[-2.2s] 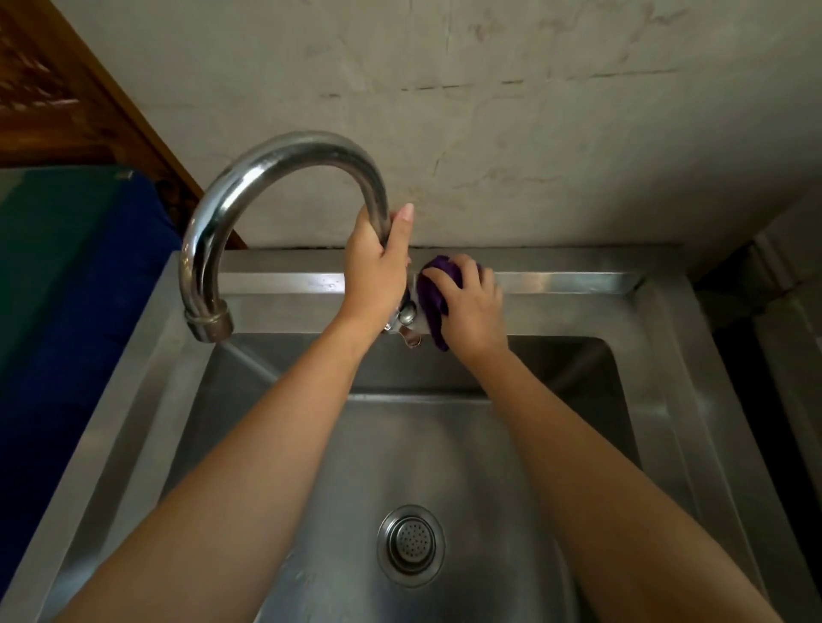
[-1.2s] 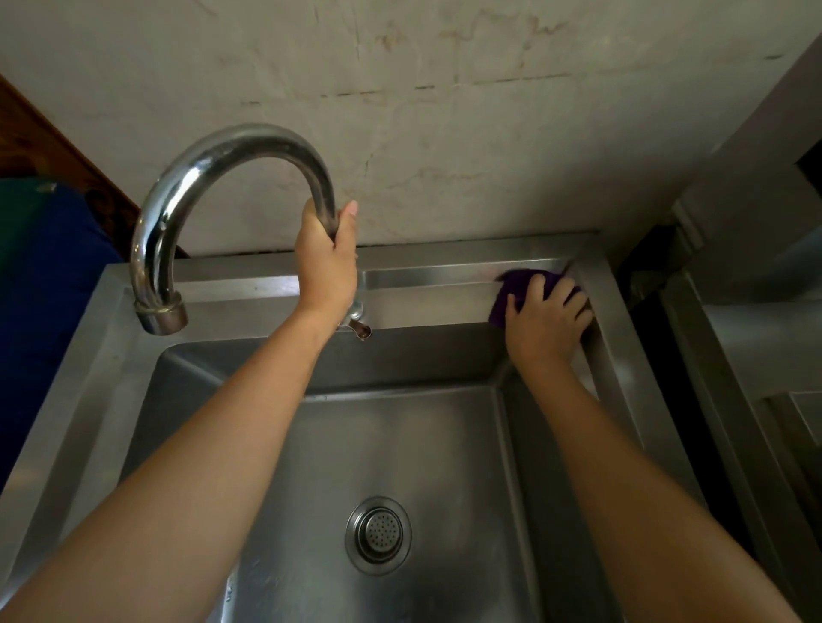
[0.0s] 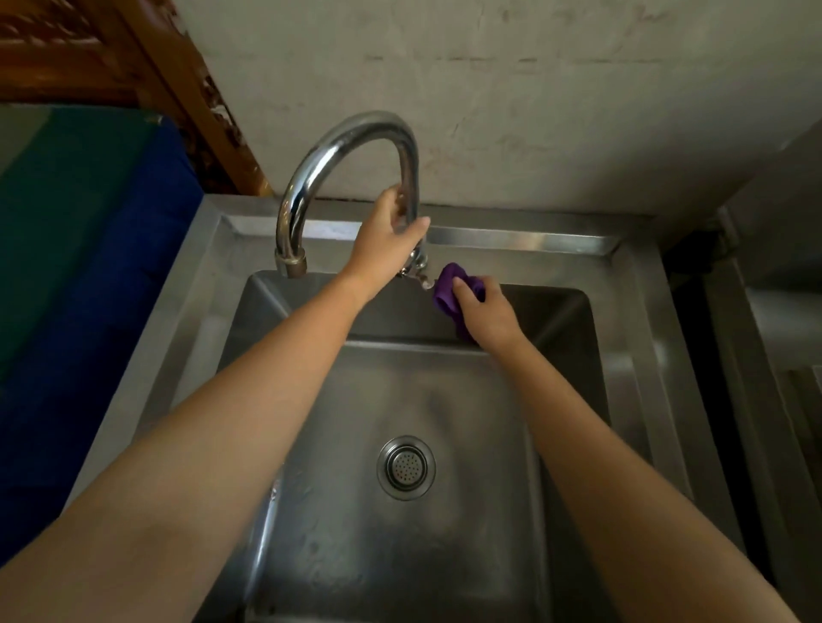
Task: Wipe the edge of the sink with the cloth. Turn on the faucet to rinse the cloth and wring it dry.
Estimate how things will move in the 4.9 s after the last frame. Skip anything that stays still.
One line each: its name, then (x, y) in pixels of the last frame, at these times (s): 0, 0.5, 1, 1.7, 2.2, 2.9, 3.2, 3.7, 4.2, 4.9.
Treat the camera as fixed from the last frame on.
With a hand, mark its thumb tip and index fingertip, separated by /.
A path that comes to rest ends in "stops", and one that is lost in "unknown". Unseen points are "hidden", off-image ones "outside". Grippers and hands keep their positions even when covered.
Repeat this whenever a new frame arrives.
purple cloth: (457, 297) (361, 334) (343, 330) (332, 331) (336, 337) (344, 357) (342, 368) (333, 360) (354, 368) (353, 376)
small chrome faucet lever: (424, 280) (424, 280) (416, 278) (402, 277) (402, 277) (409, 280) stops
left hand: (424, 218)/(414, 193) (327, 328)/(371, 339) (338, 329)/(340, 318) (322, 322)/(332, 314) (326, 327)/(333, 320) (316, 335)/(339, 338) (313, 345)/(327, 348) (315, 331)/(336, 338) (330, 333)/(347, 344) (328, 343)/(342, 357)
right hand: (455, 278)/(464, 281) (361, 352)/(366, 325) (411, 250)/(401, 284) (390, 259)/(402, 278) (391, 260)/(402, 275) (420, 291)/(414, 319) (355, 343)/(367, 329) (345, 344)/(348, 322) (360, 318)/(369, 331) (360, 325)/(368, 347)

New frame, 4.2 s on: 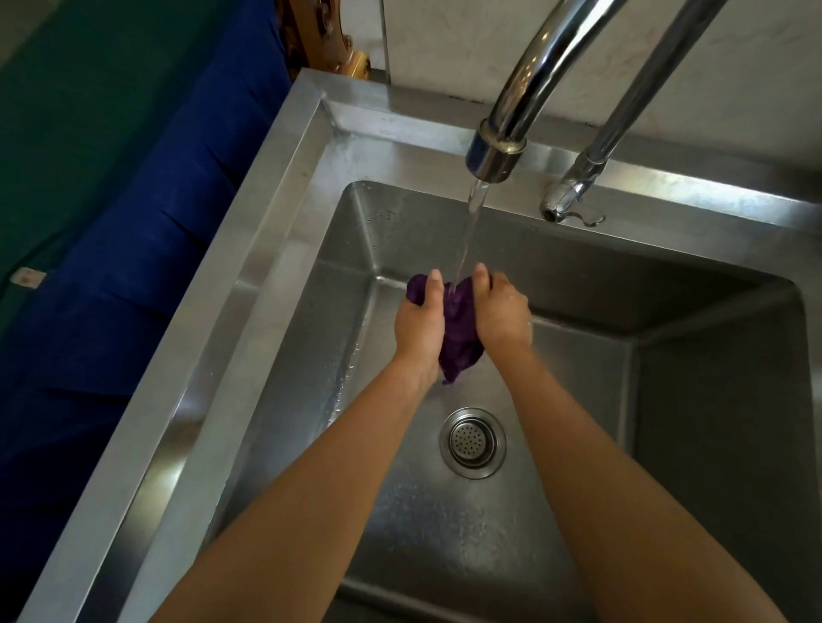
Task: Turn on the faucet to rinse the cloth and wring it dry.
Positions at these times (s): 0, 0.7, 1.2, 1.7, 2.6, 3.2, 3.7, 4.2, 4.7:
purple cloth: (456, 324) (448, 332) (435, 314) (433, 321) (427, 318) (428, 320) (434, 320) (432, 316) (454, 329)
left hand: (436, 274)/(451, 292) (427, 286)/(437, 307) (407, 298)/(424, 295) (425, 273)/(450, 300) (422, 276)/(450, 297) (443, 273)/(467, 302) (433, 277)/(450, 302) (428, 278)/(441, 298) (451, 319)/(444, 313)
right hand: (478, 263)/(478, 282) (471, 272)/(467, 301) (466, 321)/(465, 290) (428, 281)/(450, 292) (432, 323)/(440, 316) (427, 276)/(444, 287) (429, 284)/(445, 299) (429, 282)/(441, 295) (462, 275)/(464, 297)

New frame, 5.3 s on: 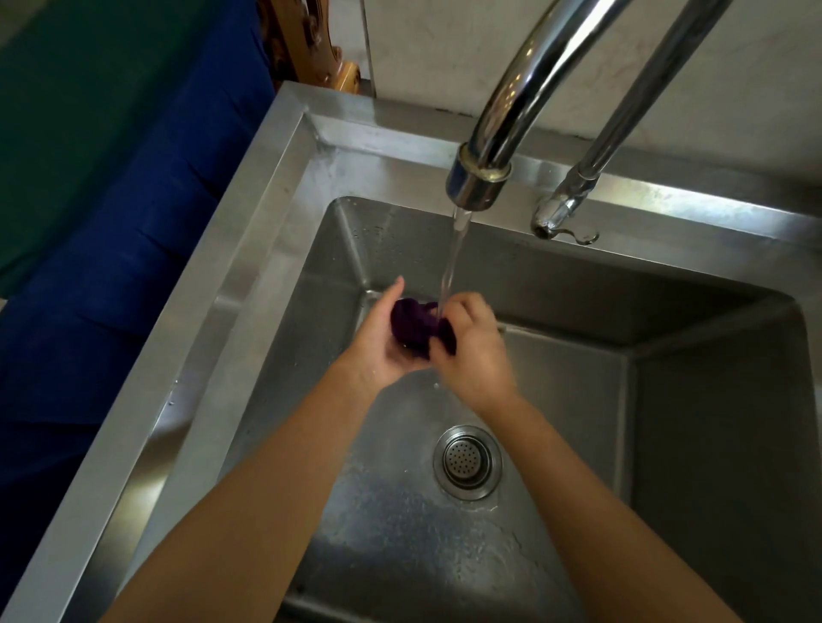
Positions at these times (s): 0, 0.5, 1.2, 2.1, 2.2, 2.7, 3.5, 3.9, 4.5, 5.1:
purple cloth: (421, 326) (429, 330) (418, 331) (448, 335) (448, 337) (456, 334) (455, 342) (452, 344) (447, 350) (462, 332)
left hand: (411, 284)/(443, 308) (424, 288)/(443, 309) (408, 284)/(458, 307) (447, 287)/(458, 314) (446, 287)/(459, 313) (440, 285)/(457, 306) (419, 301)/(453, 344) (438, 309)/(465, 334) (435, 322)/(450, 340) (435, 288)/(444, 330)
right hand: (436, 341)/(434, 322) (420, 304)/(439, 300) (422, 319)/(424, 299) (597, 214)/(552, 240) (600, 220)/(555, 243) (492, 298)/(484, 285) (461, 333)/(463, 340) (469, 315)/(471, 327) (434, 317)/(445, 320) (492, 298)/(475, 324)

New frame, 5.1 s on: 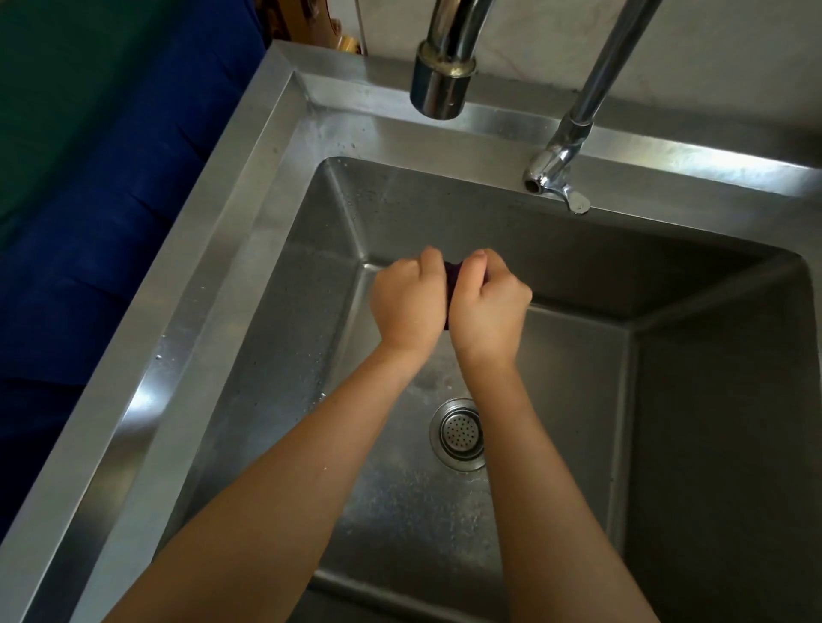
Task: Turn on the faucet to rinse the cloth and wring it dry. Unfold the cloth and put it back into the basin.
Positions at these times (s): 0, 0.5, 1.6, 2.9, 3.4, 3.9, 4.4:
purple cloth: (451, 290) (434, 301) (456, 310) (465, 291) (520, 366) (682, 439) hidden
left hand: (424, 246)/(434, 289) (422, 248)/(442, 271) (431, 248)/(445, 305) (433, 239)/(468, 274) (506, 295)/(496, 357) (668, 298)/(638, 387) unknown
right hand: (481, 253)/(465, 281) (443, 242)/(442, 267) (477, 249)/(467, 282) (501, 253)/(487, 270) (550, 345)/(524, 336) (716, 410)/(662, 420) unknown

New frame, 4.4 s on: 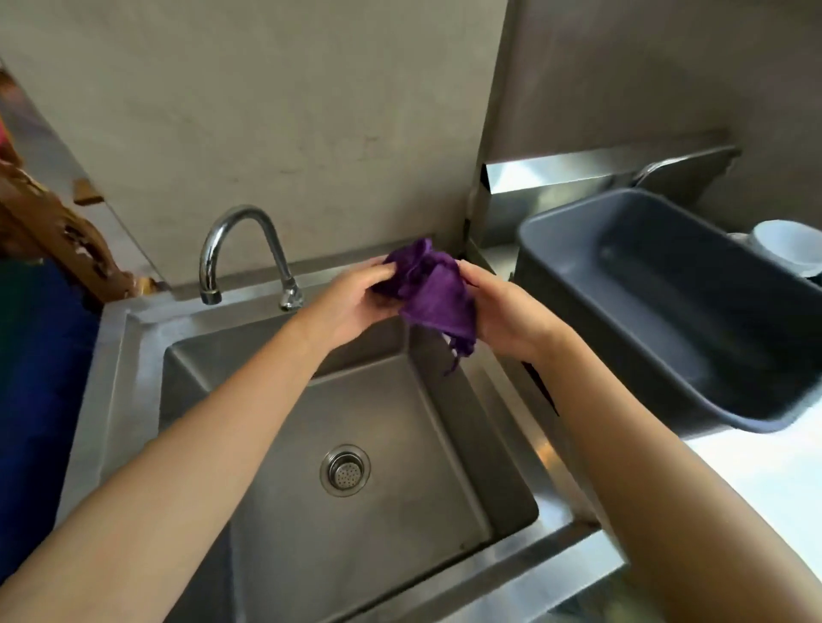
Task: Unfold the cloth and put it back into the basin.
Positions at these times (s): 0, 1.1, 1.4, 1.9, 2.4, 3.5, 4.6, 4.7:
purple cloth: (432, 294) (820, 212) outside (760, 226) (742, 241) (773, 248) (753, 207) (719, 210)
left hand: (397, 272)/(416, 259) outside/(820, 121) outside (715, 187)/(722, 198) (779, 243)/(733, 175) (786, 177)/(817, 152) (748, 137)/(766, 117) (737, 138)/(765, 86)
right hand: (446, 269)/(420, 273) outside outside outside (803, 136)/(813, 127) outside outside outside

